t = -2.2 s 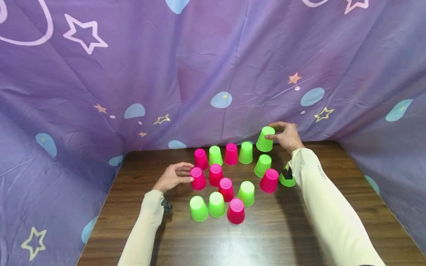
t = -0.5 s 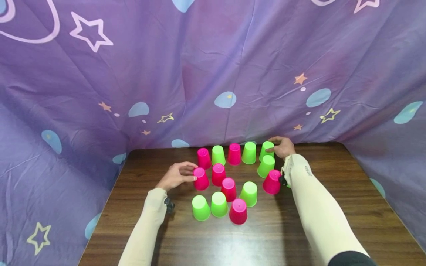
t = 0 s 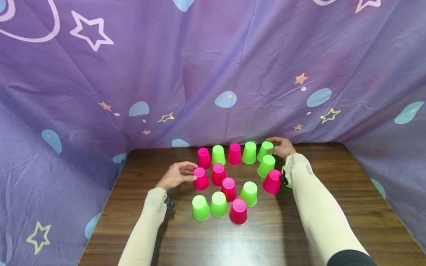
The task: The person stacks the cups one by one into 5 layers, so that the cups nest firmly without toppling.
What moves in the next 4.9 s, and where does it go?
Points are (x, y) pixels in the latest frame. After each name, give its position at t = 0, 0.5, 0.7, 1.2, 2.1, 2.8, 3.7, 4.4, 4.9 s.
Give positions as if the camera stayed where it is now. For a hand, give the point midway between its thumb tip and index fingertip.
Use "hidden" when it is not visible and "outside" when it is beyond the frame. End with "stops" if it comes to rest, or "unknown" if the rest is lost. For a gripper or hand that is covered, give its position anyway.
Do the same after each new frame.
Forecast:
pink plastic cup: (200, 179) (200, 179) (200, 179) (200, 179) (201, 179) (200, 172) (201, 158) (206, 147) (207, 145)
left hand: (204, 171) (204, 171) (204, 171) (205, 171) (207, 172) (205, 164) (206, 151) (211, 141) (212, 139)
right hand: (271, 146) (272, 143) (272, 141) (270, 139) (267, 146) (260, 161) (254, 180) (253, 187) (253, 189)

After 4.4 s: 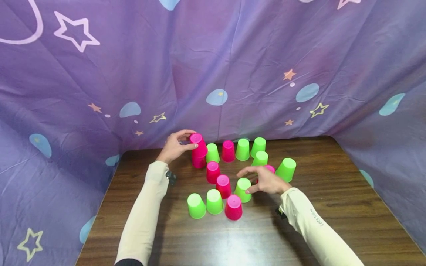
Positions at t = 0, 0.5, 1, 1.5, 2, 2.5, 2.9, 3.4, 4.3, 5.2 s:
green plastic cup: (243, 190) (243, 190) (243, 190) (243, 190) (242, 190) (242, 185) (241, 180) (238, 172) (231, 158) (228, 148)
left hand: (203, 139) (205, 137) (206, 137) (206, 136) (205, 137) (199, 141) (196, 146) (198, 157) (201, 178) (199, 192)
right hand: (246, 183) (246, 185) (246, 185) (246, 185) (247, 185) (246, 179) (245, 174) (241, 166) (236, 152) (232, 141)

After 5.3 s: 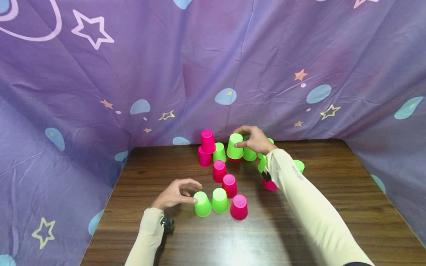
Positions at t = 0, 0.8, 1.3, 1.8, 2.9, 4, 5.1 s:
green plastic cup: (235, 146) (229, 139) (228, 139) (227, 137) (236, 140) stops
green plastic cup: (202, 204) (202, 203) (202, 204) (202, 204) (197, 194) (206, 165) (227, 144)
left hand: (206, 191) (207, 197) (207, 197) (206, 197) (202, 186) (211, 157) (231, 137)
right hand: (239, 140) (234, 134) (234, 133) (231, 132) (237, 128) (251, 138) (245, 185)

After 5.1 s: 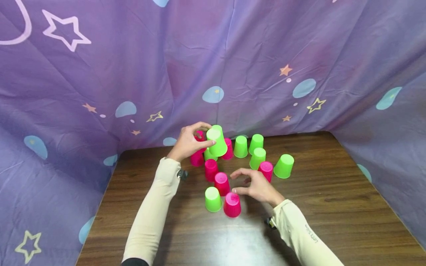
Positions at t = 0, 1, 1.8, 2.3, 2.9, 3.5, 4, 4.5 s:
green plastic cup: (216, 143) (230, 134) stops
left hand: (220, 136) (236, 128) (239, 126) (239, 126) (238, 127) (239, 125) (236, 119) (227, 125)
right hand: (236, 183) (237, 199) (237, 200) (236, 201) (236, 201) (237, 201) (238, 198) (239, 194)

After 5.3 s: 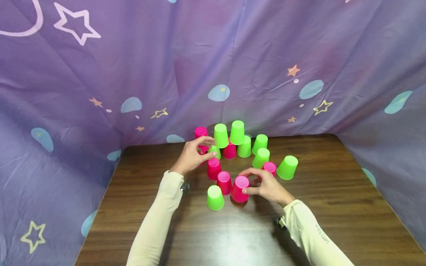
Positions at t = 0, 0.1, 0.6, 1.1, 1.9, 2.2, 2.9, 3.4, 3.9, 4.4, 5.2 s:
pink plastic cup: (240, 189) (240, 188) (240, 178) (247, 158) (254, 136) (255, 134) stops
green plastic cup: (215, 197) (215, 197) (215, 197) (215, 197) (216, 199) (215, 199) (212, 196) (206, 186) (204, 170) (204, 148) (207, 126)
left hand: (222, 147) (221, 150) (220, 171) (221, 189) (221, 192) (220, 193) (217, 190) (211, 180) (209, 163) (208, 142) (212, 119)
right hand: (246, 182) (245, 181) (246, 172) (252, 152) (259, 129) (261, 127) (261, 125) (263, 124) (267, 130) (270, 146) (273, 168)

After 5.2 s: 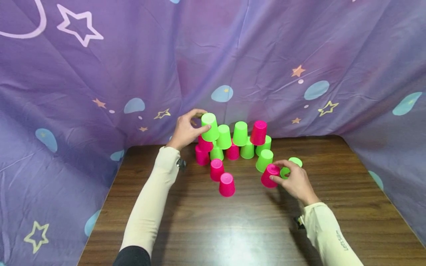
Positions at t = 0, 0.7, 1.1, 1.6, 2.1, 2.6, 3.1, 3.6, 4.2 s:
pink plastic cup: (270, 176) (270, 176) (270, 177) (269, 177) (268, 178) (265, 176) (260, 171) (256, 165) (252, 161)
left hand: (215, 120) (217, 115) (217, 116) (217, 115) (214, 116) (210, 120) (206, 129) (205, 138) (207, 152)
right hand: (277, 169) (279, 170) (278, 169) (276, 170) (275, 170) (272, 169) (267, 164) (262, 158) (259, 153)

